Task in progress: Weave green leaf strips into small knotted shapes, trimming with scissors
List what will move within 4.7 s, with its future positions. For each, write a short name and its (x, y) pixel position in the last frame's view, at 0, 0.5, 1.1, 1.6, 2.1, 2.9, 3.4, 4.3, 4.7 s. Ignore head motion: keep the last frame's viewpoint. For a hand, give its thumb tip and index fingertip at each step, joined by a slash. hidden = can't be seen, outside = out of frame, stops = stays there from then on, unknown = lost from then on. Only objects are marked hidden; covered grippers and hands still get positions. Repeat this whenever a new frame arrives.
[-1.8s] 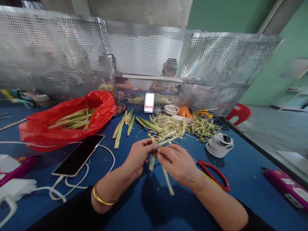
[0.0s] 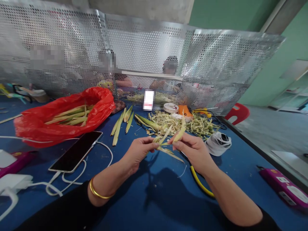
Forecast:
woven green leaf strip knot: (159, 144) (160, 144) (163, 149) (168, 158) (173, 166) (162, 145) (165, 150) (164, 147) (157, 139)
left hand: (162, 144)/(161, 143) (162, 145)/(163, 144) (166, 151)/(166, 149) (167, 160)/(167, 166) (174, 171)/(170, 177) (167, 144)/(165, 149) (171, 155)/(170, 154) (168, 149)/(165, 154) (162, 144)/(163, 143)
right hand: (173, 143)/(170, 146) (171, 142)/(171, 149) (165, 149)/(167, 149) (167, 151)/(168, 153) (173, 137)/(176, 140) (179, 132)/(180, 135) (167, 142)/(170, 148) (172, 137)/(172, 141) (160, 153)/(158, 152)

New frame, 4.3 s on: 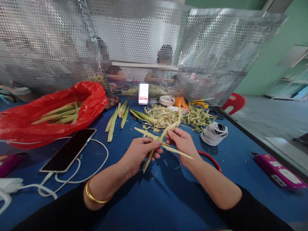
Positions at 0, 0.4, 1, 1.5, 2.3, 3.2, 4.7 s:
woven green leaf strip knot: (160, 141) (152, 132) (153, 133) (156, 136) (155, 136) (155, 139) (166, 160)
left hand: (164, 142)/(160, 147) (157, 138)/(158, 136) (159, 138)/(159, 139) (160, 138)/(157, 137) (155, 132)/(159, 137) (156, 131)/(156, 142) (173, 157)/(174, 170)
right hand: (167, 130)/(167, 133) (155, 147)/(153, 146) (151, 151)/(152, 158) (151, 151)/(150, 158) (163, 134)/(164, 136) (171, 125)/(168, 133) (161, 140)/(164, 144)

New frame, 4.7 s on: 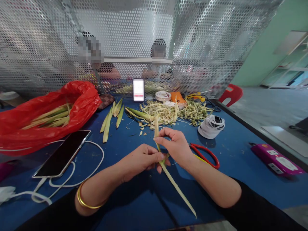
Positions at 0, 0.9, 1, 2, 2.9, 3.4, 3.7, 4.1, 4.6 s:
woven green leaf strip knot: (162, 158) (153, 144) (153, 145) (147, 137) (148, 133) (146, 132) (146, 133) (147, 137) (153, 142)
left hand: (168, 155)/(170, 167) (156, 138)/(159, 149) (157, 140)/(160, 150) (151, 134)/(150, 146) (153, 137)/(151, 135) (149, 135)/(148, 131) (148, 132)/(151, 132) (150, 135)/(150, 136) (157, 140)/(155, 145)
right hand: (156, 138)/(159, 141) (154, 136)/(159, 145) (155, 135)/(158, 143) (151, 142)/(159, 151) (151, 146)/(155, 155) (156, 141)/(153, 141) (156, 137)/(158, 144) (153, 143)/(157, 154) (157, 132)/(159, 136)

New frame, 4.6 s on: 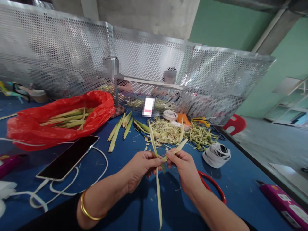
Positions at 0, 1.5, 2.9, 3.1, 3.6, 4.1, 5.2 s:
woven green leaf strip knot: (161, 160) (163, 159) (159, 158) (159, 152) (162, 158) (163, 161) (163, 167)
left hand: (166, 159)/(163, 164) (165, 155)/(166, 164) (162, 155)/(160, 157) (160, 151)/(160, 154) (162, 158)/(165, 159) (167, 161)/(168, 165) (168, 162)/(166, 173)
right hand: (167, 151)/(167, 155) (166, 151)/(165, 159) (164, 159)/(168, 170) (167, 155)/(162, 153) (161, 158)/(162, 165) (168, 151)/(164, 155) (173, 149)/(170, 150)

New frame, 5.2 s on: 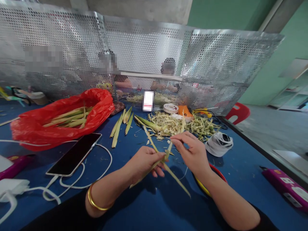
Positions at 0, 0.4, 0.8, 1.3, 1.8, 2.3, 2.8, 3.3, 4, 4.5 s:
woven green leaf strip knot: (164, 158) (167, 174) (158, 155) (160, 149) (158, 147) (164, 151) (156, 145) (162, 149) (158, 144) (159, 146)
left hand: (169, 154)/(168, 164) (175, 168)/(173, 180) (162, 146)/(166, 156) (160, 152)/(164, 148) (166, 150)/(167, 151) (168, 151)/(169, 151) (159, 145)/(155, 146) (164, 154)/(166, 158) (161, 144)/(159, 142) (160, 145)/(156, 142)
right hand: (173, 140)/(171, 142) (166, 149)/(167, 153) (160, 164)/(158, 166) (163, 158)/(159, 157) (157, 165)/(151, 165) (166, 147)/(168, 152) (167, 153)/(157, 148) (168, 147)/(169, 151) (170, 149)/(168, 151) (172, 150)/(169, 147)

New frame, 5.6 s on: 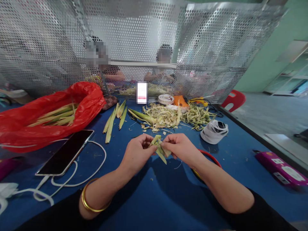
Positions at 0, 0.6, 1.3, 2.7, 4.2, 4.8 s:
woven green leaf strip knot: (157, 143) (160, 146) (166, 159) (164, 155) (151, 135) (151, 136)
left hand: (160, 146)/(157, 143) (159, 148)/(160, 147) (167, 162)/(167, 161) (170, 161)/(167, 168) (157, 139)/(158, 139) (156, 137)/(157, 138)
right hand: (162, 145)/(163, 149) (160, 142)/(162, 138) (164, 136)/(166, 141) (162, 138)/(160, 139) (149, 155)/(149, 162) (145, 154)/(147, 166)

